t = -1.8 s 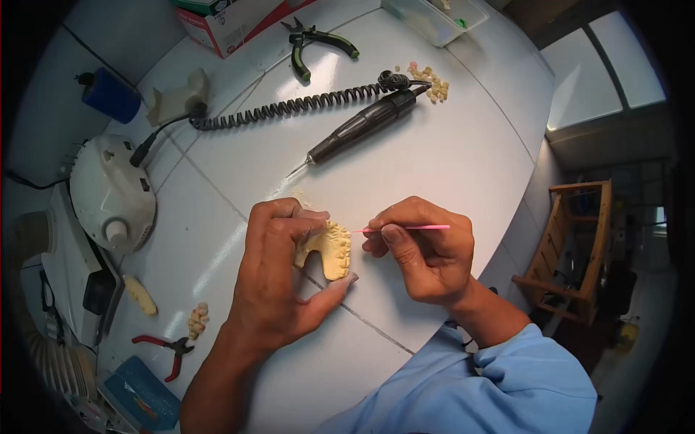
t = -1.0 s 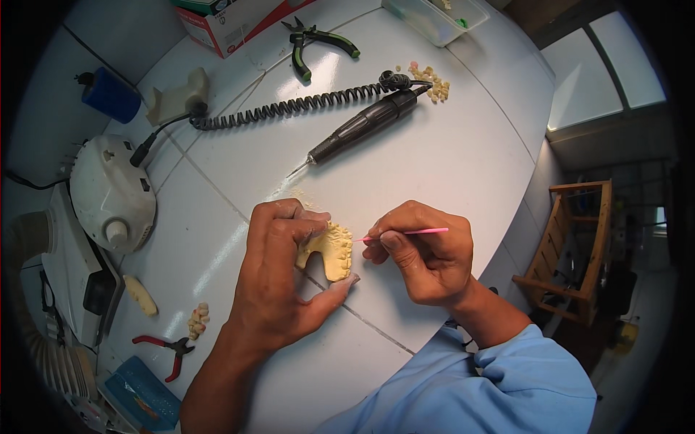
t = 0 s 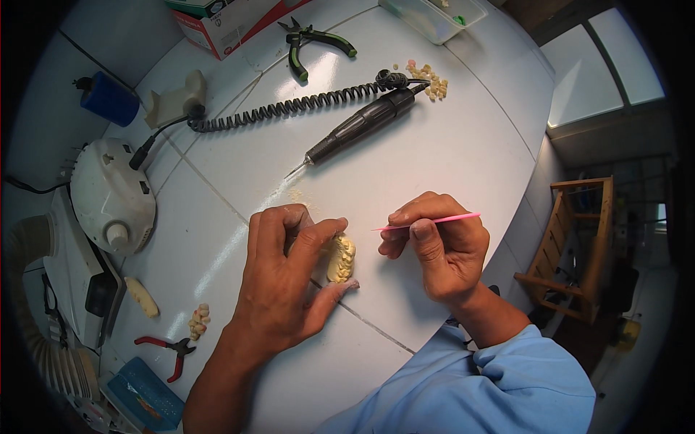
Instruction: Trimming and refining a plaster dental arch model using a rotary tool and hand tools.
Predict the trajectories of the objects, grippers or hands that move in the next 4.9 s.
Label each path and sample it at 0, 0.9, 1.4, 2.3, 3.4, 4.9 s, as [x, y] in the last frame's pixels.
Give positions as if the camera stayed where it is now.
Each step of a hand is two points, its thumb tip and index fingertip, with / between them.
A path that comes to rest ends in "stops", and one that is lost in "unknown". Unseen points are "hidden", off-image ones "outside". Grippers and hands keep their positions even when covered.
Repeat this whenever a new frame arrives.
yellow plaster dental arch model: [340, 257] [337, 252] [336, 253] [331, 250] [328, 248] [327, 244]
thin pink stick tool: [428, 221] [402, 251] [405, 252] [405, 251] [393, 245] [402, 242]
left hand: [340, 288]/[339, 225] [339, 282]/[329, 222] [339, 282]/[331, 225] [327, 271]/[329, 220] [322, 273]/[334, 215] [327, 283]/[322, 204]
right hand: [407, 224]/[391, 219] [371, 258]/[363, 245] [376, 258]/[366, 246] [375, 260]/[365, 247] [367, 253]/[359, 240] [377, 248]/[364, 235]

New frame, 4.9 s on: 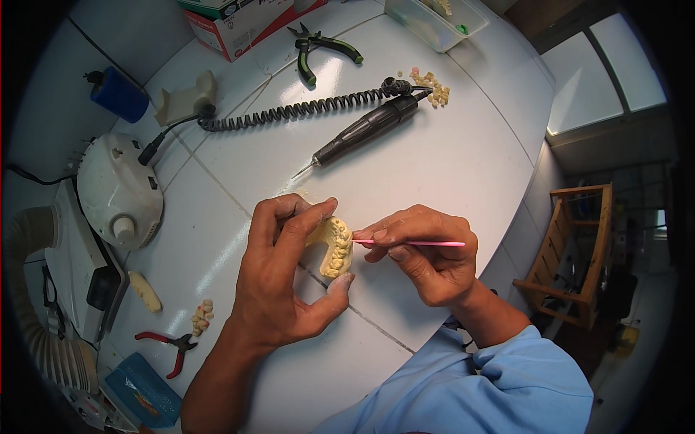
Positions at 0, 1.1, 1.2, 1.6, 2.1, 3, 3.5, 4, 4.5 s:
yellow plaster dental arch model: [335, 243] [332, 254] [332, 255] [329, 259] [331, 259] [334, 259] [336, 254] [330, 236] [336, 243]
thin pink stick tool: [407, 242] [415, 261] [416, 266] [416, 267] [414, 266] [415, 261] [411, 254] [419, 220] [409, 225]
left hand: [333, 281]/[331, 204] [328, 297]/[333, 219] [329, 299]/[333, 221] [328, 299]/[337, 225] unknown
right hand: [383, 247]/[371, 234] [381, 269]/[376, 256] [382, 274]/[377, 261] [380, 278]/[376, 264] [380, 274]/[376, 262] [383, 269]/[378, 257] [388, 259]/[376, 249] [400, 224]/[377, 207] [392, 226]/[367, 213]

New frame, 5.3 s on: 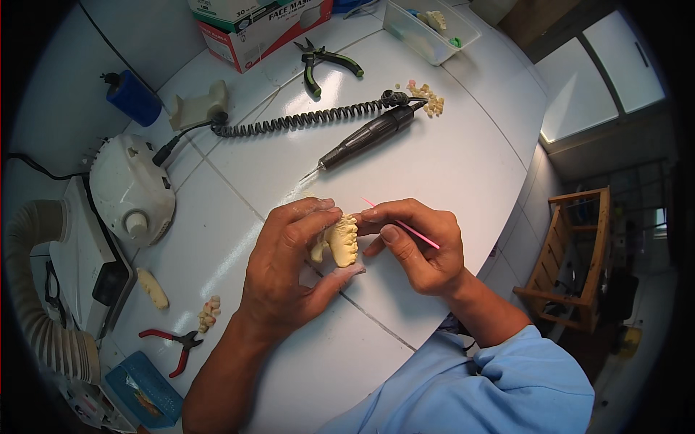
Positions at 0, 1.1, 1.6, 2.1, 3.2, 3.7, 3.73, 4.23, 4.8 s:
yellow plaster dental arch model: [340, 238] [289, 210] [275, 201] [284, 214] stops
thin pink stick tool: [403, 225] [359, 228] stops
black rotary handpiece with coiled cord: [367, 137] [367, 137] [367, 137] [370, 146] [353, 156] stops
left hand: [357, 269]/[338, 212] [320, 224]/[274, 185] [310, 214]/[257, 178] [315, 231]/[261, 195] [319, 239]/[266, 199] stops
right hand: [384, 227]/[365, 210] [364, 229]/[363, 211] [340, 123]/[333, 114] [359, 174]/[341, 147] [342, 182]/[328, 166] stops

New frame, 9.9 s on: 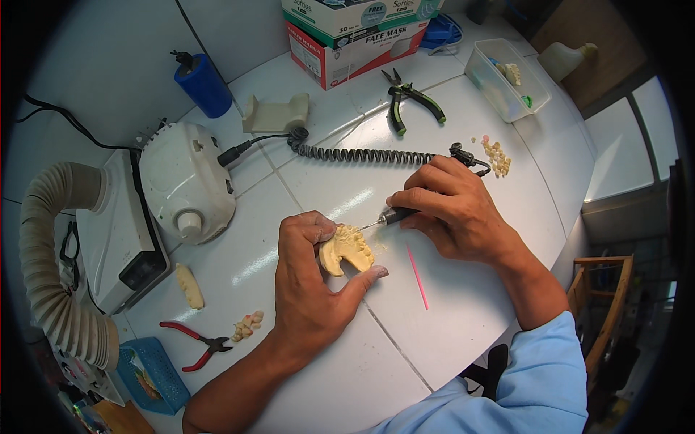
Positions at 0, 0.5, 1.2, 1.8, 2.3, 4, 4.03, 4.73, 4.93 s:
black rotary handpiece with coiled cord: [425, 201] [424, 201] [424, 202] [423, 203] [423, 203] [429, 204] [430, 205] [422, 216] [423, 216]
left hand: [376, 272]/[329, 231] [375, 271]/[328, 230] [373, 271]/[329, 230] [373, 272]/[328, 232] [373, 272]/[327, 234] [364, 272]/[334, 219] [369, 272]/[336, 219] [374, 277]/[329, 239] [376, 276]/[330, 241]

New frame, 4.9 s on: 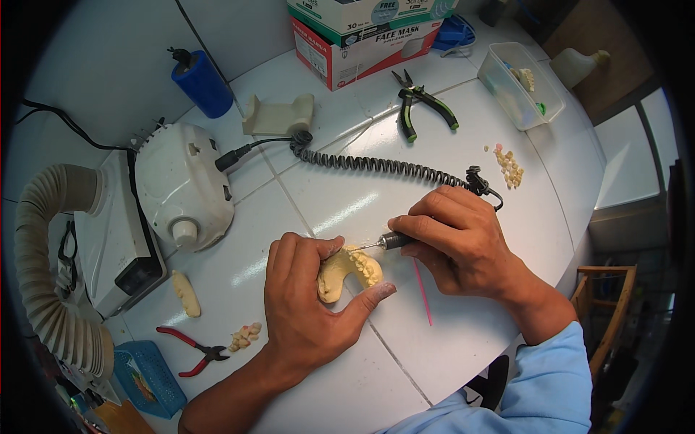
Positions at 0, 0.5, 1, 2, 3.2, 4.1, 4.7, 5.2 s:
left hand: [380, 288]/[333, 252] [377, 288]/[333, 252] [369, 290]/[336, 247] [369, 292]/[339, 247] [371, 290]/[338, 249] [372, 293]/[339, 249] [369, 292]/[340, 247] [365, 292]/[343, 245]
right hand: [405, 251]/[403, 229] [405, 249]/[404, 230] [407, 248]/[403, 229] [412, 250]/[399, 228] [421, 248]/[404, 225] [412, 251]/[404, 233] [420, 252]/[402, 231] [421, 252]/[401, 230]

